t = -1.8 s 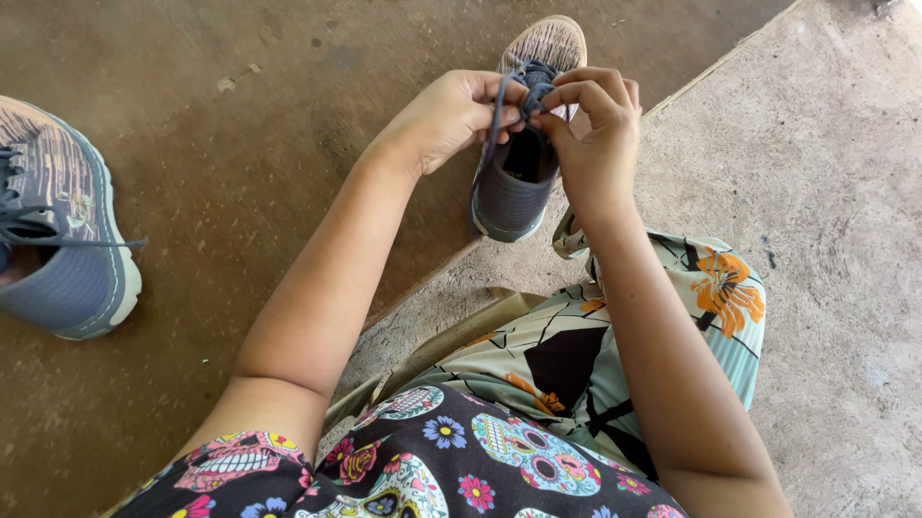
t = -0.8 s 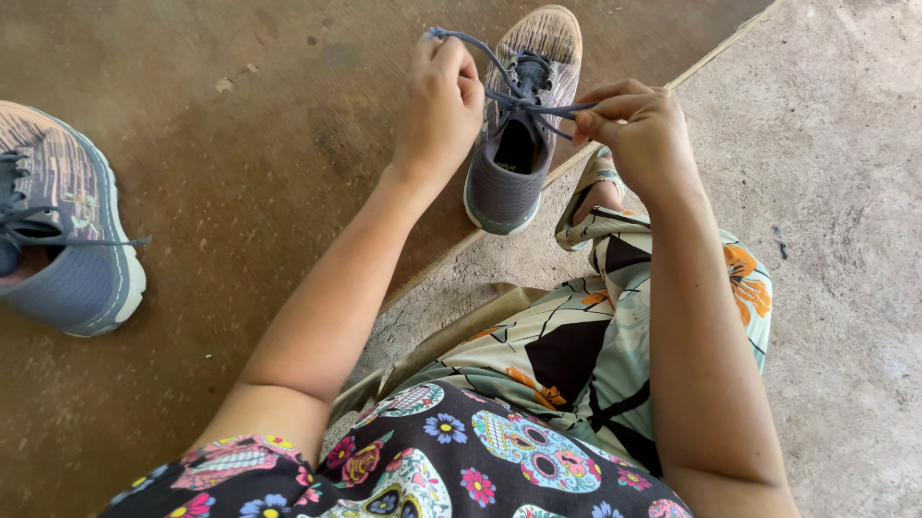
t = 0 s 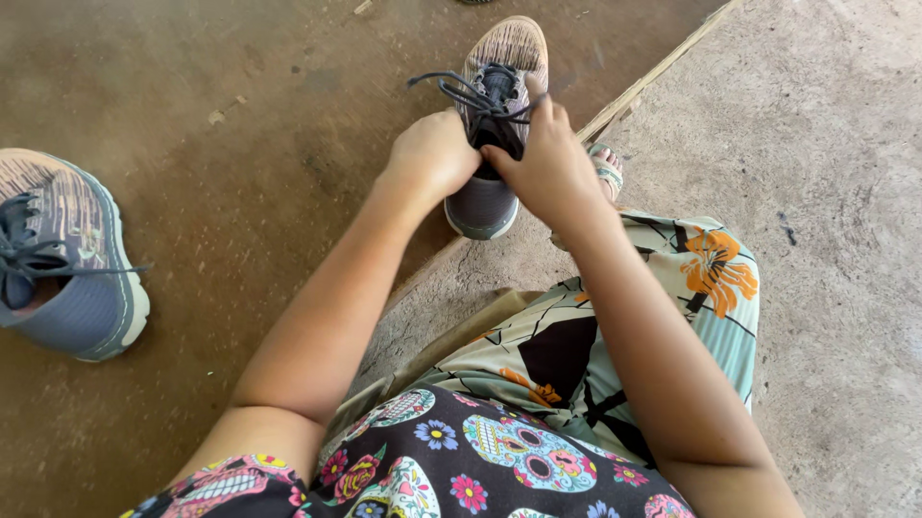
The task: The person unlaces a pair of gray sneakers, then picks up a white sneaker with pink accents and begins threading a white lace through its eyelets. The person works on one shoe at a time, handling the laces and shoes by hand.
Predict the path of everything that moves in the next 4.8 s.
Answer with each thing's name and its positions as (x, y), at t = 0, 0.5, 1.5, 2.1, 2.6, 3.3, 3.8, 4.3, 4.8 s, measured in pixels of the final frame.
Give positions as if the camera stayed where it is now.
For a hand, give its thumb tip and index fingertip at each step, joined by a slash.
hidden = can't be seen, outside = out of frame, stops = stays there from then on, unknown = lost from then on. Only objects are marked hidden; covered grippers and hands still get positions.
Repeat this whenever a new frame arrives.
gray and peach knit sneaker: (497, 127) (505, 135) (505, 147) (509, 162) (500, 145) (295, 172) outside outside outside
left hand: (469, 148)/(448, 128) (474, 136)/(468, 118) (504, 91)/(513, 85) (506, 116)/(500, 108) (470, 145)/(451, 104) (258, 133)/(252, 74) outside outside outside
right hand: (498, 148)/(537, 87) (527, 137)/(521, 102) (520, 135)/(519, 137) (514, 150)/(531, 111) (520, 156)/(521, 150) (436, 226)/(427, 184) (424, 257)/(406, 214) (419, 254)/(400, 218) (415, 249)/(395, 214)

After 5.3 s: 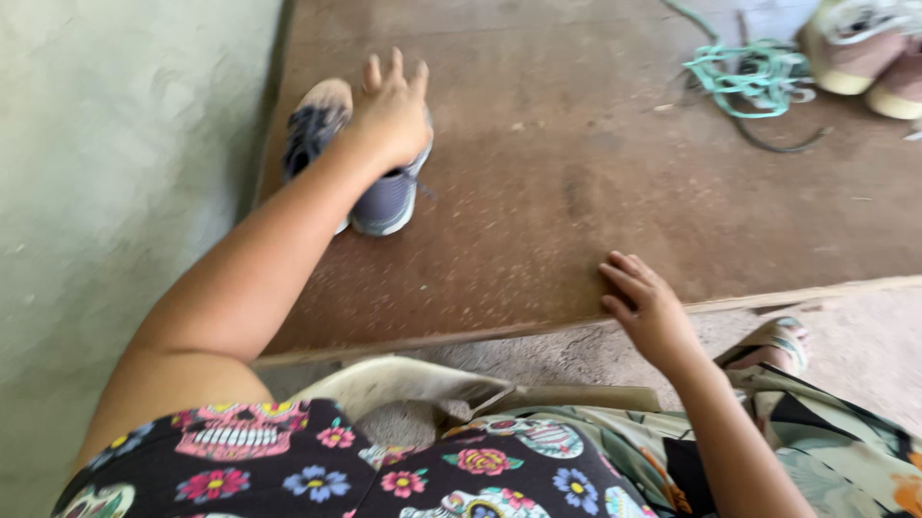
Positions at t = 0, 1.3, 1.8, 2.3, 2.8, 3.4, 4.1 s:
white sneaker with pink heel: (902, 79) (902, 79) outside outside (819, 238) stops
white flat shoelace: (864, 20) (864, 20) (864, 20) (864, 20) (746, 143) (780, 146) (774, 147)
left hand: (417, 127)/(415, 65) (887, 157)/outside outside (857, 198)/(865, 180) (808, 189)/(768, 190) (873, 165)/(849, 177) (871, 232)/(885, 227)
right hand: (606, 300)/(605, 264) (852, 228)/outside (854, 236)/outside (902, 250)/outside (867, 230)/(879, 222) (865, 234)/(866, 235) (900, 240)/(896, 234)

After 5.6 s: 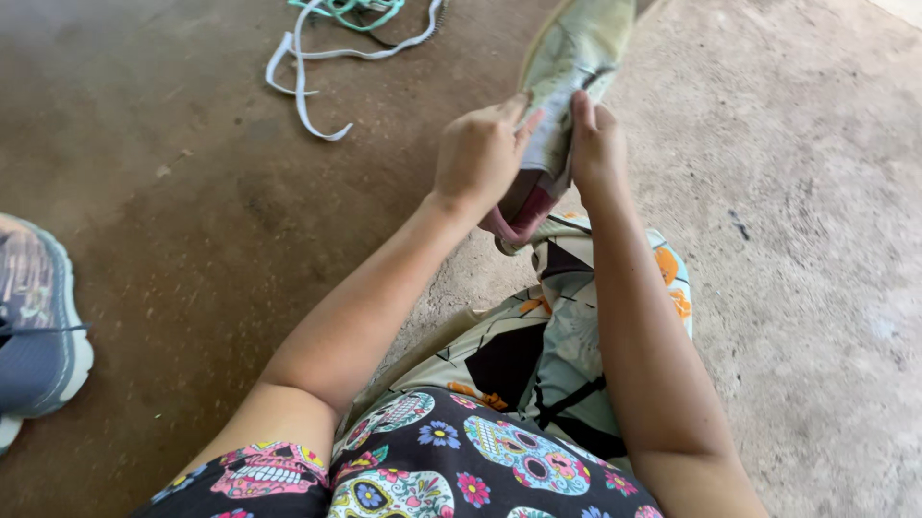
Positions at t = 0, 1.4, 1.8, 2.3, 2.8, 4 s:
white sneaker with pink heel: (559, 115) (921, 148) (905, 330) (919, 376) outside outside
left hand: (540, 109)/(527, 94) (773, 213)/(785, 116) outside (904, 376)/outside (904, 370)/outside (919, 364)/outside
right hand: (580, 95)/(565, 126) (896, 189)/(879, 183) outside/(894, 330) outside/(921, 310) outside (841, 398)/(795, 392)

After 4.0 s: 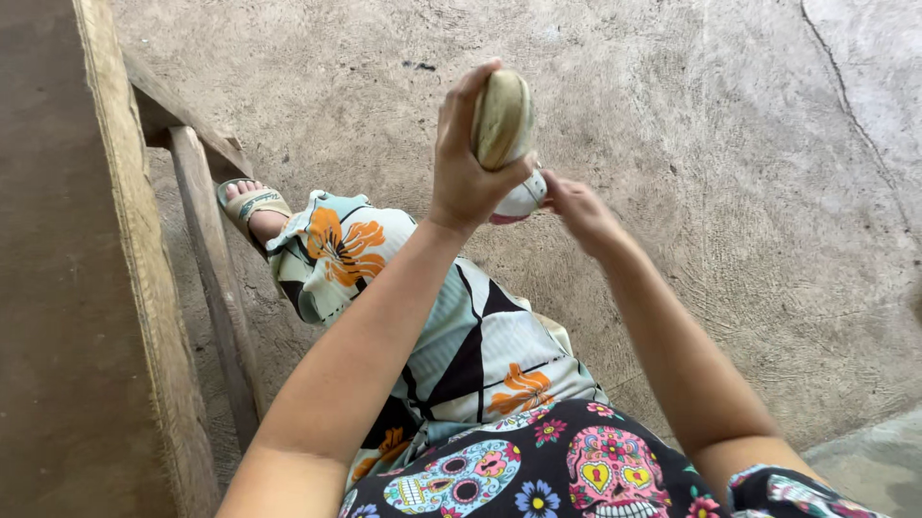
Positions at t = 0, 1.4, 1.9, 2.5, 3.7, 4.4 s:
white sneaker with pink heel: (507, 147) (562, 33) outside (50, 444) (44, 369) (0, 506)
left hand: (522, 153)/(494, 69) (406, 212)/(312, 93) (5, 495)/(77, 427) (77, 486)/(33, 443) outside outside
right hand: (554, 175)/(537, 196) (517, 47)/(461, 39) (113, 281)/(90, 300) (1, 417)/outside outside outside

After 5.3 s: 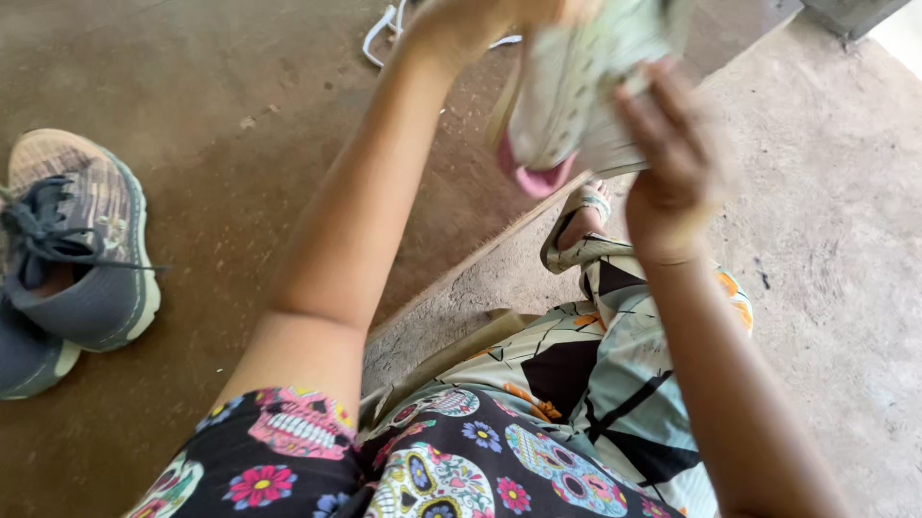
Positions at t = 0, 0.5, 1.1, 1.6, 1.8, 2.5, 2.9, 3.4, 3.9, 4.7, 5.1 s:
white sneaker with pink heel: (579, 86) (554, 131) (525, 153) (514, 156) (502, 161) (499, 161) (467, 155) (510, 151) (517, 145) stops
white flat shoelace: (386, 29) (386, 29) (386, 29) (386, 29) (386, 29) (386, 29) (386, 29) (386, 29) (386, 29) (421, 36) (493, 13)
left hand: (558, 25)/outside (540, 167)/(552, 60) (548, 96)/(573, 74) (570, 168)/(551, 114) (535, 165)/(544, 122) (498, 201)/(494, 191) (638, 179)/(641, 83) (548, 168)/(538, 129) (736, 184)/(789, 100) (442, 130)/(440, 103) (584, 75)/(583, 65)
right hand: (652, 100)/(613, 79) (584, 154)/(586, 117) (508, 179)/(512, 145) (541, 168)/(569, 110) (536, 174)/(578, 123) (515, 187)/(548, 130) (517, 198)/(534, 157) (534, 193)/(538, 166) (887, 107)/(771, 87) (656, 151)/(646, 141) (677, 140)/(661, 129)

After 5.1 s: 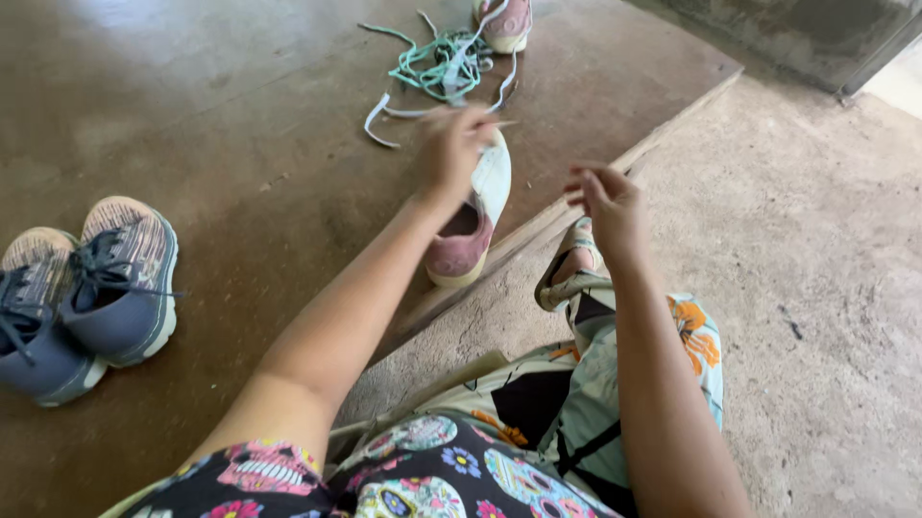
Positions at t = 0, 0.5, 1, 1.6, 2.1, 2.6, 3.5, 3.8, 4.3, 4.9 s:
white flat shoelace: (454, 94) (553, 90) (569, 108) (595, 132) (530, 141) (605, 144) (613, 163) (616, 148) (605, 155) (605, 175)
left hand: (495, 129)/(490, 122) (642, 154)/(639, 151) (619, 174)/(613, 175) (617, 171)/(613, 176) (625, 166)/(627, 165) (540, 104)/(538, 97) (596, 154)/(593, 159) (508, 104)/(509, 101) (556, 144)/(555, 137) (594, 172)/(608, 196)
right hand: (590, 177)/(578, 168) (650, 154)/(649, 139) (780, 195)/(760, 187) (709, 163)/(707, 191) (631, 168)/(628, 170) (726, 177)/(737, 169) (628, 170)/(621, 168) (711, 182)/(712, 173) (657, 163)/(639, 170) (614, 178)/(605, 183)

